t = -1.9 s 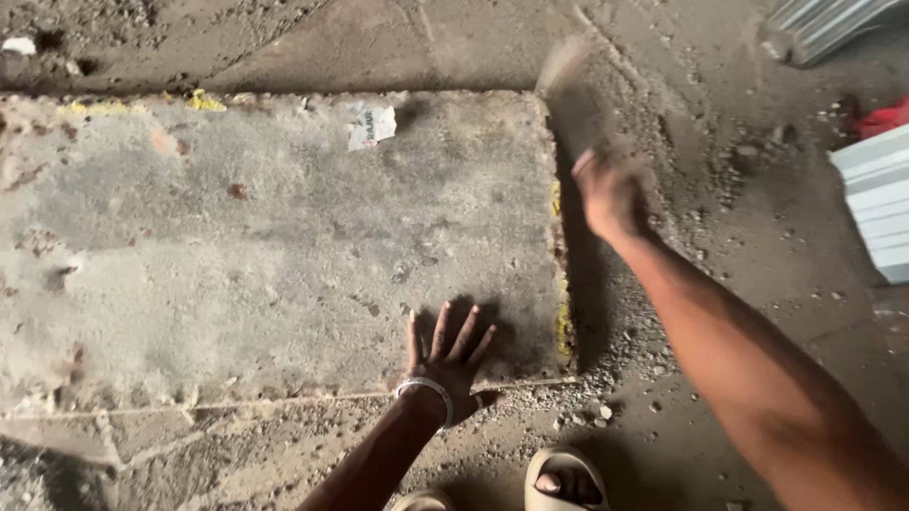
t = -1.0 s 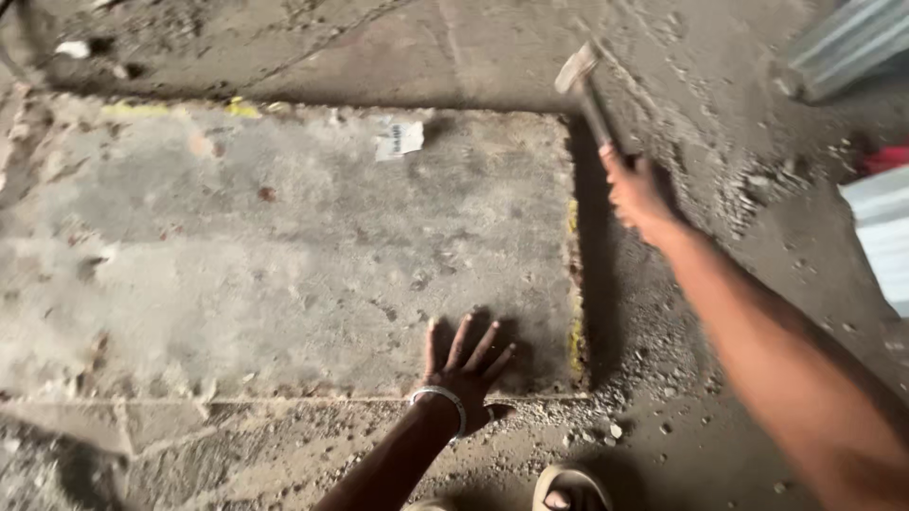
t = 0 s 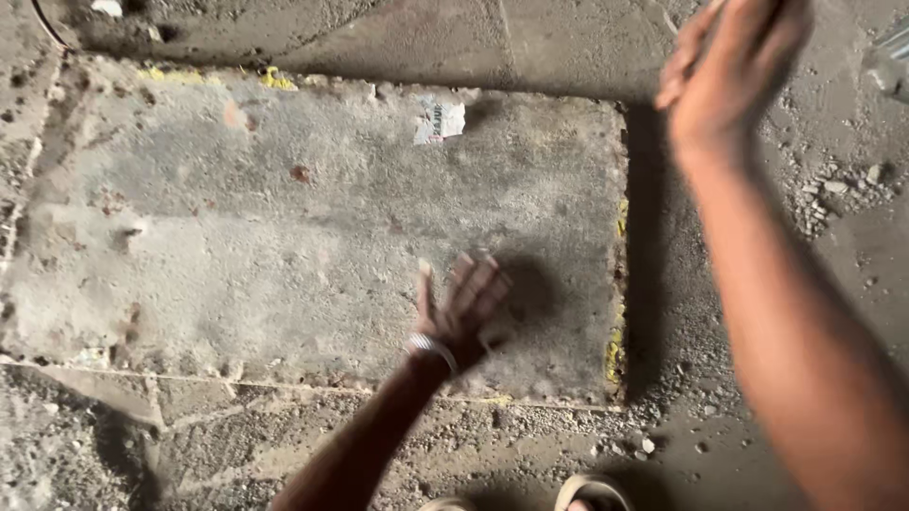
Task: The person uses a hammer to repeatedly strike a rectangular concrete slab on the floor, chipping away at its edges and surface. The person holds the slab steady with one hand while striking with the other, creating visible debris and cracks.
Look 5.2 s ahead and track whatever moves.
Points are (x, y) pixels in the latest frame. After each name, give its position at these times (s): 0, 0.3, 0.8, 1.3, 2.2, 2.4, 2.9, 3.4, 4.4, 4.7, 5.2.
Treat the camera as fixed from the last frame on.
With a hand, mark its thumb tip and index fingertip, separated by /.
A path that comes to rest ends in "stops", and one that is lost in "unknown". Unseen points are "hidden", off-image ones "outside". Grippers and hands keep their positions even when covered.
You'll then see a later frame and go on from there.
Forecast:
small sledgehammer with metal handle: (739, 28) (573, 97) (517, 58) outside (427, 101) (406, 52) (401, 107) outside (355, 86) outside (319, 50)
left hand: (509, 350)/(505, 284) (484, 309)/(472, 237) (413, 217)/(366, 150) (412, 213)/(365, 148) (397, 232)/(364, 158) (397, 232)/(361, 159) (389, 237)/(345, 159) (390, 234)/(340, 160) (382, 218)/(323, 161) (387, 229)/(327, 166) (382, 234)/(329, 166)
right hand: (707, 23)/(670, 66) (571, 135)/(577, 174) (527, 104)/(536, 122) outside (447, 121)/(463, 142) (430, 84)/(459, 118) (422, 119)/(442, 141) outside (362, 106)/(386, 118) (325, 8)/(356, 50) (329, 84)/(357, 107)

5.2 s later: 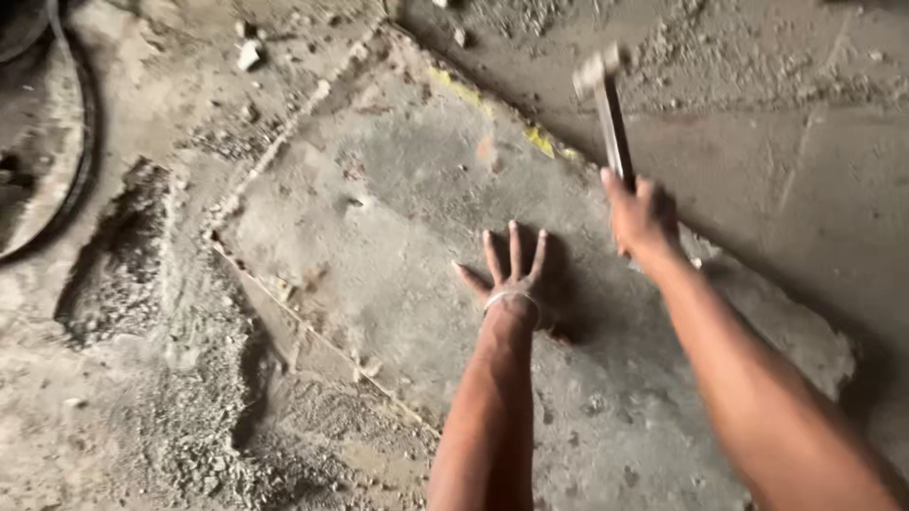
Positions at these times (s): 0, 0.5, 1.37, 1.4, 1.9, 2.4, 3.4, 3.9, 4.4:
small sledgehammer with metal handle: (614, 131) (548, 144) (540, 128) (547, 120) (617, 196) outside outside outside outside
left hand: (548, 322)/(541, 230) (549, 330)/(536, 234) (545, 327)/(540, 232) (545, 327)/(540, 230) (556, 332)/(543, 237) (555, 387)/(543, 275) (573, 471)/(584, 423) outside/(521, 455) outside/(525, 483)
right hand: (601, 169)/(609, 197) (569, 145)/(574, 167) (537, 159)/(555, 174) (540, 156)/(559, 172) (622, 217)/(644, 227) outside/(907, 346) outside outside outside

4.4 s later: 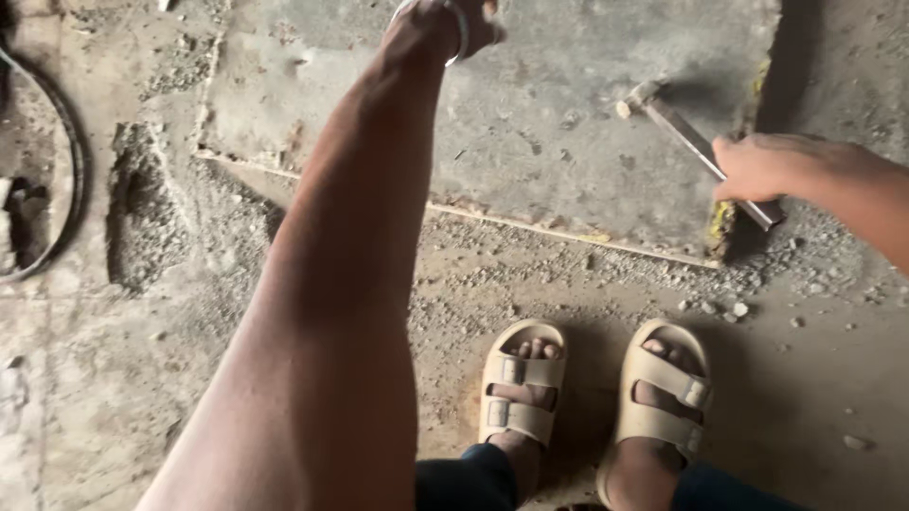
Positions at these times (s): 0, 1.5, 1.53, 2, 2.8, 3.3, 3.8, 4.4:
small sledgehammer with metal handle: (693, 145) (672, 204) (675, 198) (702, 57) (648, 76) outside outside outside
rectangular gray concrete slab: (486, 71) (435, 48) (436, 44) outside outside outside stops
left hand: (494, 40)/(484, 11) (526, 200)/(525, 189) (527, 195)/(525, 187) (619, 39)/(611, 15) (445, 132)/(447, 85) (453, 135)/(448, 94) (457, 129)/(452, 87) (449, 126)/(449, 85)
right hand: (707, 194)/(726, 157) (731, 181)/(741, 164) (733, 179)/(745, 162) (735, 95)/(767, 93) (647, 108)/(666, 130) (685, 41)/(667, 83) (634, 1)/(628, 44) (632, 11)/(629, 33)

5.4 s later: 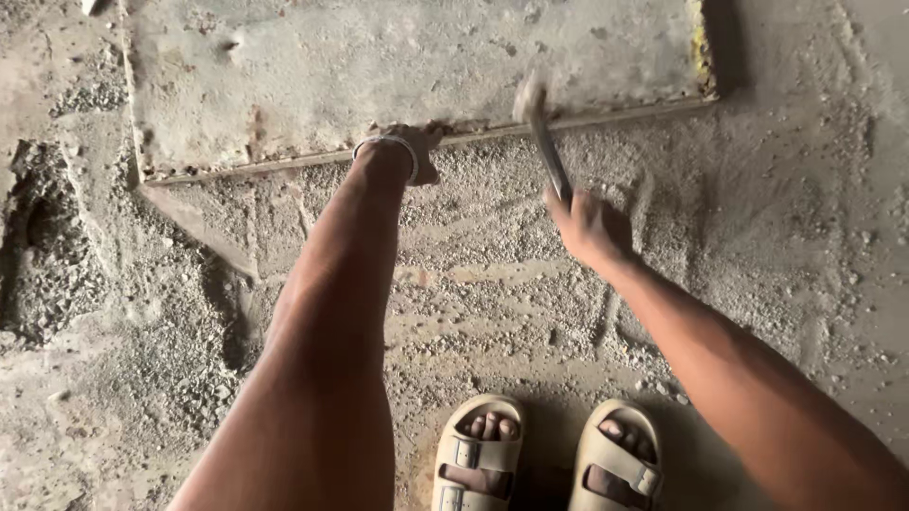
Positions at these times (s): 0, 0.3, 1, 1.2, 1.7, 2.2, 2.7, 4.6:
small sledgehammer with metal handle: (551, 159) (560, 188) (567, 208) (555, 209) (512, 151) (366, 151) (260, 43) (181, 102)
rectangular gray concrete slab: (412, 21) (398, 16) (389, 30) (381, 19) (441, 44) (441, 44) (441, 44) (412, 49)
left hand: (430, 180)/(441, 137) (426, 178)/(431, 143) (435, 177)/(445, 140) (429, 176)/(437, 144) (523, 176)/(508, 195) (377, 187)/(373, 204) (292, 30)/(309, 46) (214, 143)/(224, 150)
right hand: (543, 193)/(552, 178) (567, 228)/(587, 257) (567, 245)/(587, 271) (551, 253)/(569, 271) (488, 233)/(501, 193) (553, 361)/(551, 360) (548, 390)/(552, 386) (524, 168)/(522, 118)

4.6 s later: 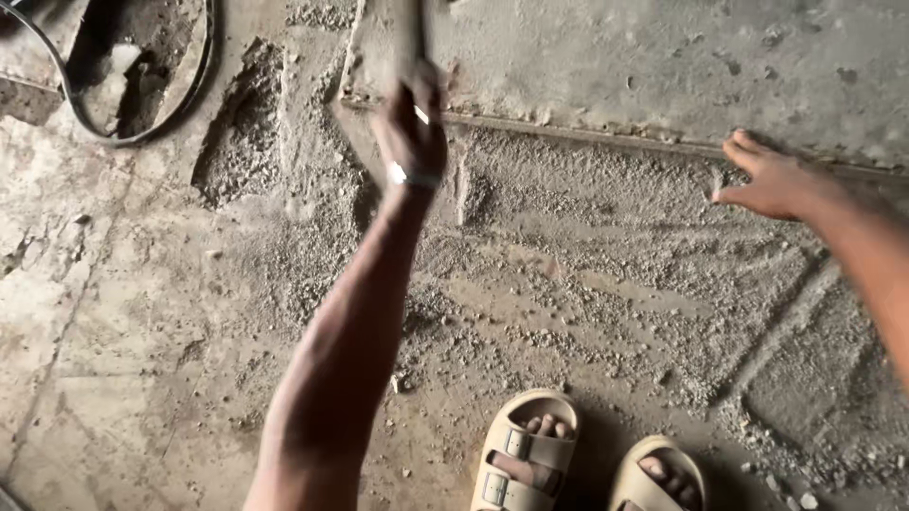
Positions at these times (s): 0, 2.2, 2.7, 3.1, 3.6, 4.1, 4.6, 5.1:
small sledgehammer with metal handle: (416, 40) (399, 156) (272, 46) (382, 128) (384, 170) (394, 141) (269, 44) (282, 71)
left hand: (429, 84)/(432, 92) (396, 175)/(378, 174) (317, 93)/(304, 65) (375, 147)/(376, 161) (386, 194)/(378, 210) (384, 156)/(376, 159) (328, 94)/(329, 82) (305, 106)/(317, 100)
right hand: (715, 192)/(736, 136) (741, 179)/(755, 141) (745, 178)/(753, 145) (746, 185)/(749, 165) (750, 184)/(756, 168) (745, 190)/(752, 177) (747, 178)/(753, 165) (744, 185)/(751, 176)

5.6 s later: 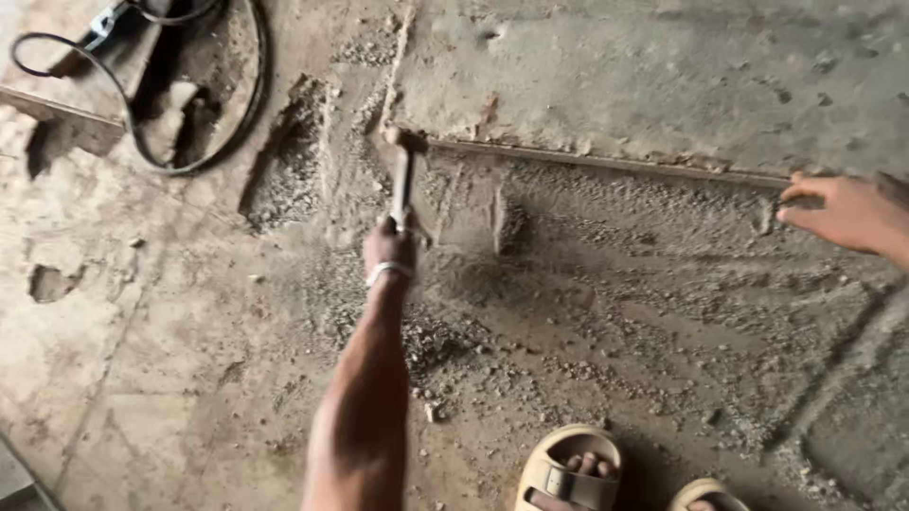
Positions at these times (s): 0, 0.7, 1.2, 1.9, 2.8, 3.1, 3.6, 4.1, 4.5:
small sledgehammer with metal handle: (403, 185) (358, 172) (377, 175) (456, 163) (507, 122) (574, 181) (528, 109) (629, 108) (629, 173)
rectangular gray concrete slab: (699, 43) (704, 36) (713, 38) (731, 24) (736, 21) outside (738, 15) (739, 16) (731, 6)
left hand: (405, 202)/(406, 215) (365, 194)/(365, 215) (396, 188)/(392, 212) (467, 194)/(452, 209) (510, 166)/(496, 174) (551, 205)/(541, 183) (548, 149)/(525, 147) (617, 162)/(585, 169) (626, 208)/(597, 218)
right hand: (779, 214)/(789, 197) (800, 205)/(810, 178) (787, 214)/(807, 176) (777, 222)/(801, 163) (779, 209)/(800, 148) (786, 207)/(809, 143) (784, 204)/(803, 151) (798, 203)/(813, 152) (804, 212)/(823, 160)

